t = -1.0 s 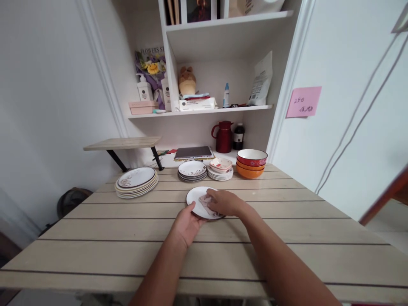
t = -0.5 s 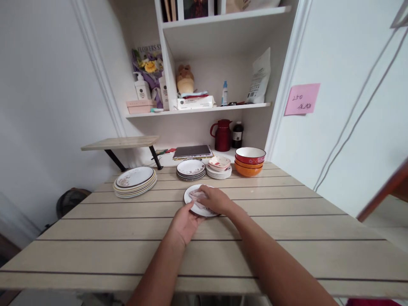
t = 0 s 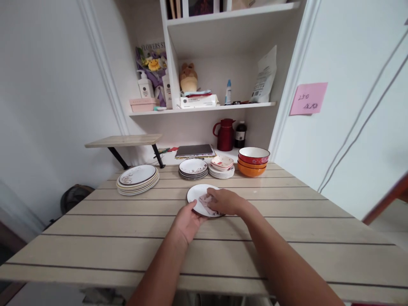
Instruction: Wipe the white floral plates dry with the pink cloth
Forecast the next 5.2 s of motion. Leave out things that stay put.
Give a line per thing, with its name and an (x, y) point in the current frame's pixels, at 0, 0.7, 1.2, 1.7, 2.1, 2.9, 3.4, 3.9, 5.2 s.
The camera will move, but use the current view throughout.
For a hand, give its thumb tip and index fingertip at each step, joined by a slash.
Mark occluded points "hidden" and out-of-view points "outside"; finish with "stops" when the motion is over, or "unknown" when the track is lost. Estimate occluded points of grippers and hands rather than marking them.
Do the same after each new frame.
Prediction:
white floral plate with dark rim: (205, 201) (206, 201) (201, 197) (199, 194) (204, 196) (204, 196) (198, 202) (207, 194) (203, 198)
pink cloth: (205, 201) (209, 198) (198, 196) (196, 191) (196, 191) (207, 194) (208, 184) (207, 191) (196, 189)
left hand: (199, 201)/(203, 197) (199, 201)/(203, 197) (193, 197)/(198, 195) (192, 198)/(193, 194) (195, 198)/(198, 195) (200, 198)/(200, 187) (207, 204)/(215, 199) (207, 207)/(213, 201) (205, 206)/(205, 193)
right hand: (210, 205)/(209, 200) (213, 200)/(209, 195) (202, 201)/(197, 188) unknown

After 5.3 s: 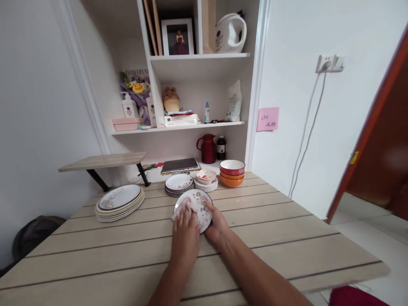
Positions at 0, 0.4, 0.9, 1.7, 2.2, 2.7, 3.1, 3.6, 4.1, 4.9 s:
white floral plate with dark rim: (193, 212) (190, 218) (192, 214) (186, 224) (186, 224) (188, 222) (192, 214) (189, 219) (191, 216) (196, 209)
pink cloth: (183, 208) (199, 209) (183, 211) (196, 217) (195, 216) (185, 207) (198, 214) (178, 207) (199, 215) (198, 216)
left hand: (196, 226)/(197, 212) (205, 229)/(210, 213) (196, 224)/(194, 210) (194, 227)/(197, 206) (194, 225)/(201, 220) (192, 223)/(193, 211) (199, 232)/(207, 221) (190, 226)/(190, 212) (203, 233)/(210, 218) (203, 232)/(207, 222)
right hand: (204, 201)/(194, 202) (201, 200)/(193, 206) (202, 202)/(193, 203) (197, 203)/(188, 208) (197, 203)/(188, 210) (199, 202)/(189, 207) (204, 199)/(195, 204) (199, 202)/(190, 205) (203, 200)/(193, 206) (207, 198)/(198, 201)

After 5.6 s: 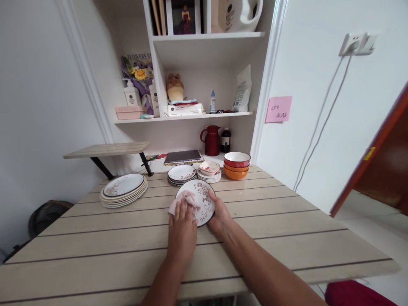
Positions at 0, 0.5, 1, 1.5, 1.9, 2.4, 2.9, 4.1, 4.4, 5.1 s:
white floral plate with dark rim: (196, 202) (191, 207) (193, 208) (191, 207) (192, 209) (195, 204) (190, 208) (189, 207) (188, 211) (198, 208)
pink cloth: (182, 201) (199, 203) (181, 201) (198, 204) (181, 199) (201, 207) (199, 208) (200, 206) (191, 200) (178, 215)
left hand: (192, 220)/(192, 206) (204, 227)/(209, 208) (190, 218)/(189, 203) (206, 227)/(209, 208) (193, 217)/(190, 201) (208, 229)/(208, 210) (207, 224)/(209, 210) (210, 227)/(211, 211) (198, 218)/(196, 203) (188, 232)/(190, 213)
right hand: (207, 192)/(197, 192) (202, 194)/(195, 198) (203, 194)/(194, 195) (203, 194)/(195, 199) (201, 195)/(193, 197) (206, 194)/(199, 196) (201, 194)/(194, 200) (201, 194)/(193, 201) (199, 194)/(190, 198) (206, 195)/(201, 196)

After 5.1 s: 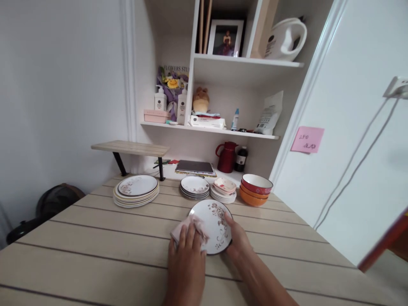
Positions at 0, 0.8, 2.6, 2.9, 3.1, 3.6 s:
white floral plate with dark rim: (210, 227) (209, 206) (197, 187) (195, 184) stops
right hand: (222, 214)/(215, 214) (218, 199)/(215, 198) (200, 194)/(202, 197) (200, 194)/(200, 200) (199, 197)/(200, 200) (195, 198)/(197, 194)

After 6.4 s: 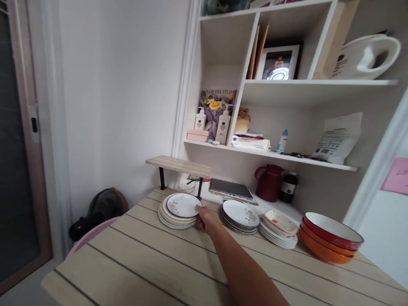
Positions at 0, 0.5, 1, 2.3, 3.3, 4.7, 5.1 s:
white floral plate with dark rim: (184, 206) (188, 206) (208, 221) (275, 266) (285, 265) (284, 265) (280, 268)
pink cloth: hidden hidden hidden (256, 291) hidden (265, 303) (233, 262)
right hand: (195, 207)/(195, 213) (199, 211)/(197, 209) (223, 223)/(217, 209) (294, 262)/(271, 252) (307, 261)/(281, 252) (307, 261)/(280, 252) (299, 262)/(278, 253)

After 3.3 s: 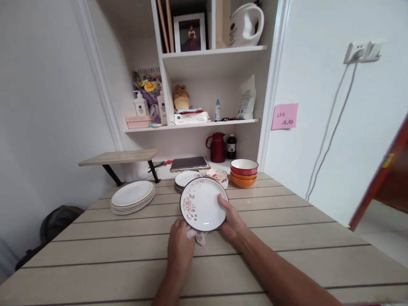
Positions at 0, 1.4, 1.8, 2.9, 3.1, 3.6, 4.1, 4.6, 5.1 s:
white floral plate with dark rim: (204, 204) (204, 204) (203, 207) (194, 225) (194, 225) (198, 215) (192, 232) (201, 212) (193, 233)
pink cloth: hidden (193, 234) (169, 219) (196, 220) (194, 218) (195, 218) (190, 218) (199, 225) (190, 217)
right hand: (217, 195)/(207, 197) (218, 195)/(207, 197) (214, 198)/(206, 199) (208, 201)/(194, 210) (207, 201)/(193, 208) (213, 198)/(199, 203) (205, 205)/(192, 212) (215, 197)/(202, 202) (204, 204)/(193, 211)

